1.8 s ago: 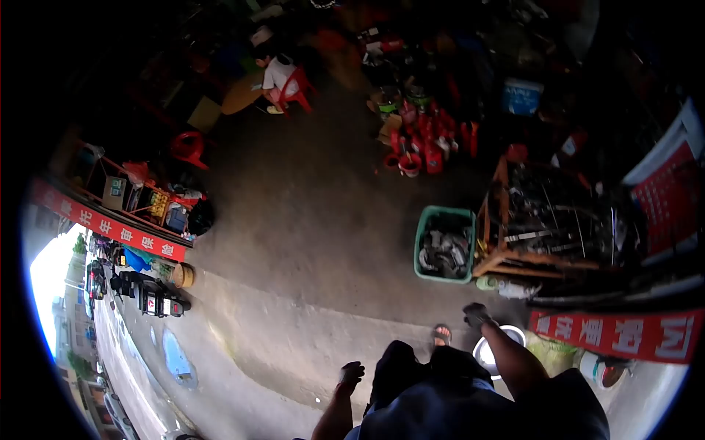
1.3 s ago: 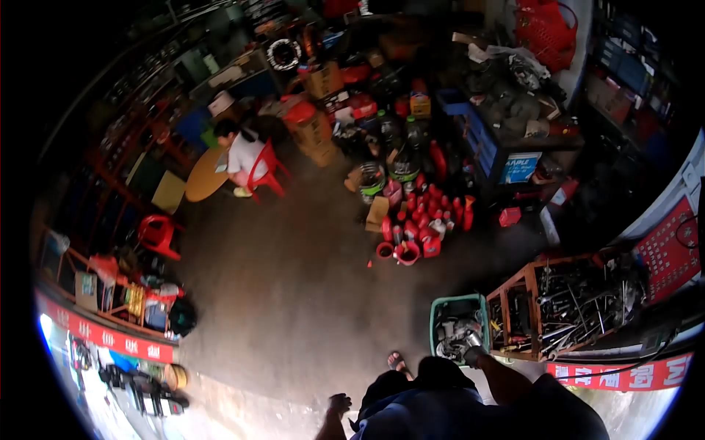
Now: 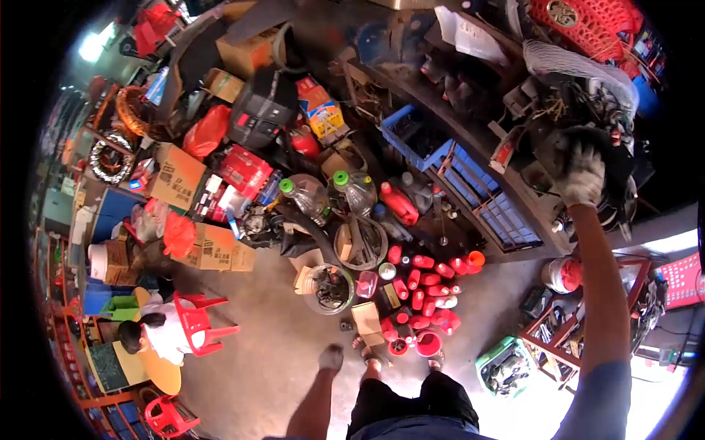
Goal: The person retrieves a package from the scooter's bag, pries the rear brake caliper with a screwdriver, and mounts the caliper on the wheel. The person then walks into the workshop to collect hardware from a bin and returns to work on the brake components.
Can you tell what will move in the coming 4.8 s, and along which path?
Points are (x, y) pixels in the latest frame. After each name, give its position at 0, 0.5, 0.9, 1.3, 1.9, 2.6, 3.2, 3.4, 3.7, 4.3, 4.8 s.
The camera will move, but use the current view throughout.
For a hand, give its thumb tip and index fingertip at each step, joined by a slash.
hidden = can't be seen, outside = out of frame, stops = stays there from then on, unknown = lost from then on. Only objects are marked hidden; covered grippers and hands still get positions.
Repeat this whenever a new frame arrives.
small dark metal hardware pieces: hidden hidden hidden hidden (394, 109) (415, 137) (401, 294) (396, 329) (388, 382) (458, 438) outside
left hand: (343, 351)/(340, 349) (409, 160)/(407, 156) (430, 145)/(433, 137) (431, 145)/(434, 142) (394, 108)/(398, 108) (417, 150)/(415, 130) (419, 204)/(423, 194) (406, 263)/(409, 261) (385, 365)/(389, 363) (461, 431)/(464, 428) outside
right hand: (560, 173)/(579, 140) (564, 153)/(579, 134) (561, 152)/(577, 135) (561, 151)/(575, 133) (562, 154)/(578, 136) (563, 155)/(579, 137) (566, 162)/(580, 143) (563, 160)/(579, 142) (570, 162)/(568, 161) outside outside

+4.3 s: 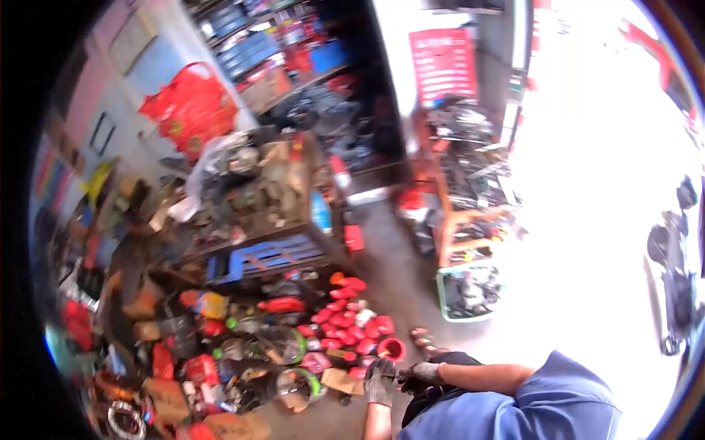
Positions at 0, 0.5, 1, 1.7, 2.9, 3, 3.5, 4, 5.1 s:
thin dark metal wrench: (403, 375) (504, 389) (599, 325) (636, 307) (648, 195) (648, 189) (662, 179) (655, 188) hidden
small dark metal hardware pieces: (388, 373) (490, 394) (573, 330) (585, 231) (619, 156) (631, 150) (632, 146) (657, 159) (688, 232)
left hand: (374, 366)/(378, 362) (492, 381)/(495, 380) (577, 320)/(574, 325) (588, 231)/(585, 230) (620, 156)/(619, 157) (633, 150)/(631, 151) (635, 148)/(633, 149) (659, 161)/(658, 162) (687, 232)/(686, 233)
right hand: (398, 375)/(400, 381) (511, 384)/(505, 390) (607, 322)/(599, 330) (639, 305)/(635, 307) (650, 195)/(647, 197) (650, 190)/(648, 191) (662, 179)/(660, 180) (653, 183)/(653, 187) (666, 198)/(665, 198)

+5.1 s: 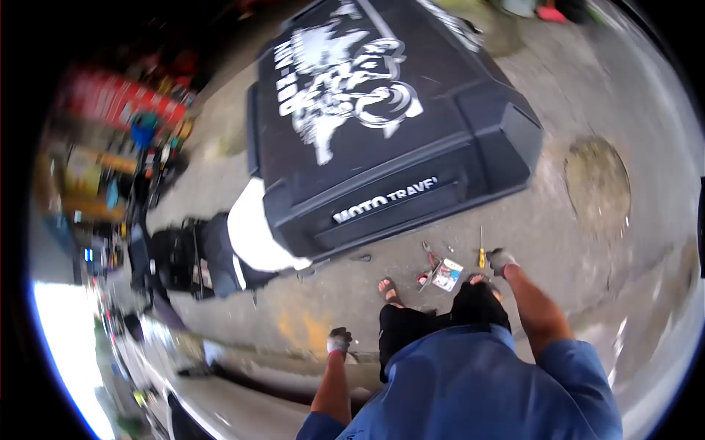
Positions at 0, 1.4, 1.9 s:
small dark metal hardware pieces: (346, 334) (427, 244) (427, 255)
left hand: (347, 331)/(348, 329) (427, 241)/(430, 244) (425, 248)/(428, 247)
right hand: (484, 258)/(486, 263) (440, 258)/(441, 255) (436, 261)/(436, 262)

